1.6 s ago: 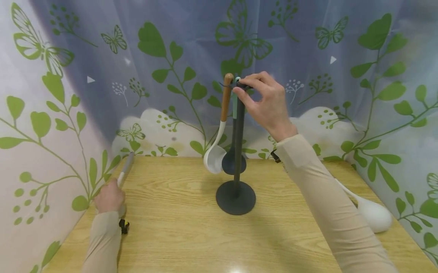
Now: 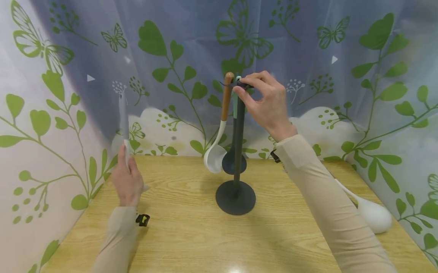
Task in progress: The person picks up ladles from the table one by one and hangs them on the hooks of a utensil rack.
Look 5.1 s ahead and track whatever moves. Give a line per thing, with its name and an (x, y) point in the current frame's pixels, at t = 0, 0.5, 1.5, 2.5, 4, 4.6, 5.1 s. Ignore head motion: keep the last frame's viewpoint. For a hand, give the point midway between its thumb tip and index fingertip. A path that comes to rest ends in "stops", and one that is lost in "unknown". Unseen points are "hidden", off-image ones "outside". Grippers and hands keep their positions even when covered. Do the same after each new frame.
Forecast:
white ladle with light gray handle: (127, 145) (135, 143) (148, 136) (175, 134) (197, 133) (201, 134) (203, 133)
left hand: (133, 149) (142, 148) (152, 143) (176, 141) (196, 140) (200, 139) (203, 138)

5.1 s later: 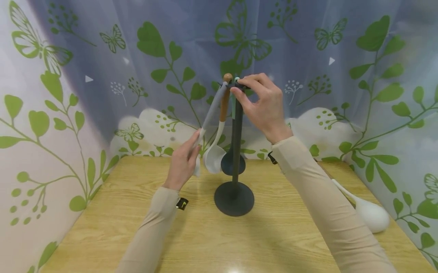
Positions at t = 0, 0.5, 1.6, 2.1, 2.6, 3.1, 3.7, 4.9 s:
white ladle with light gray handle: (202, 133) (204, 134) (211, 134) (206, 141) stops
left hand: (202, 138) (204, 138) (209, 132) (211, 120) (217, 108) (227, 93) (238, 85) (245, 86)
right hand: (234, 89) (234, 89) (237, 88) (245, 83) (258, 88) (256, 115) (251, 137) (271, 153)

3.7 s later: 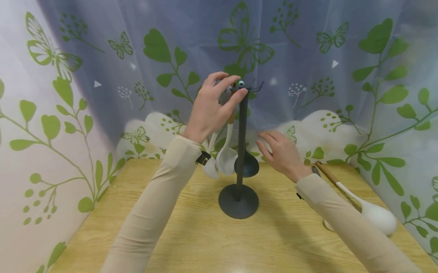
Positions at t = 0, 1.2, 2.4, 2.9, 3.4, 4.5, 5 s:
white ladle with dark gray handle: (316, 172) (316, 172) (321, 187) (323, 190) (316, 182) (294, 159) (283, 146)
right hand: (255, 140) (275, 155) (315, 182) (321, 191) (318, 192) (291, 167) (280, 156)

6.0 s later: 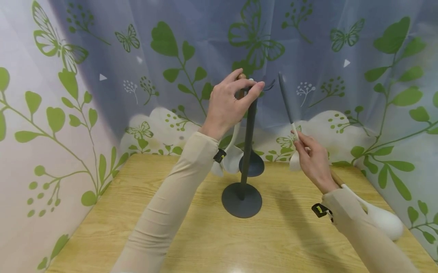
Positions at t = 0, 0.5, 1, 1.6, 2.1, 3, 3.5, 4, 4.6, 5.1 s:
white ladle with dark gray handle: (295, 130) (295, 129) (296, 130) (308, 123) (301, 128) (277, 139) stops
right hand: (290, 136) (290, 135) (293, 135) (305, 128) (299, 133) (271, 144) (269, 146) (277, 145) (286, 154) (297, 161)

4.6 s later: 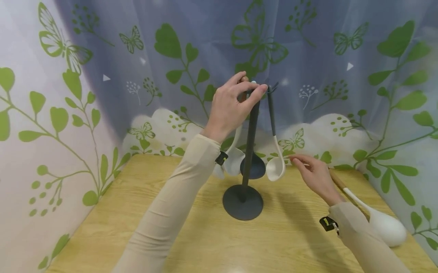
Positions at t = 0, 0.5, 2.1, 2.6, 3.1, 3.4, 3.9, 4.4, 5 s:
large white ladle with wooden handle: (356, 199) (356, 199) (353, 197) (355, 199) (348, 196) (344, 193) (339, 190) (333, 184) (327, 177)
right hand: (288, 157) (299, 164) (349, 199) (354, 203) unknown

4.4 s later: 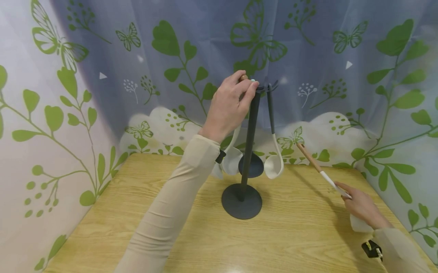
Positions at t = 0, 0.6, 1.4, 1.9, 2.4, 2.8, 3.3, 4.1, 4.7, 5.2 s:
large white ladle with wooden handle: (331, 183) (326, 176) (312, 164) (312, 158) (308, 152) (305, 148) (303, 144) (296, 148) (290, 148) (283, 149)
right hand: (333, 186) (326, 179) (313, 166) (311, 163) (306, 157) (304, 155) (302, 152) (297, 155) (291, 154) (282, 156)

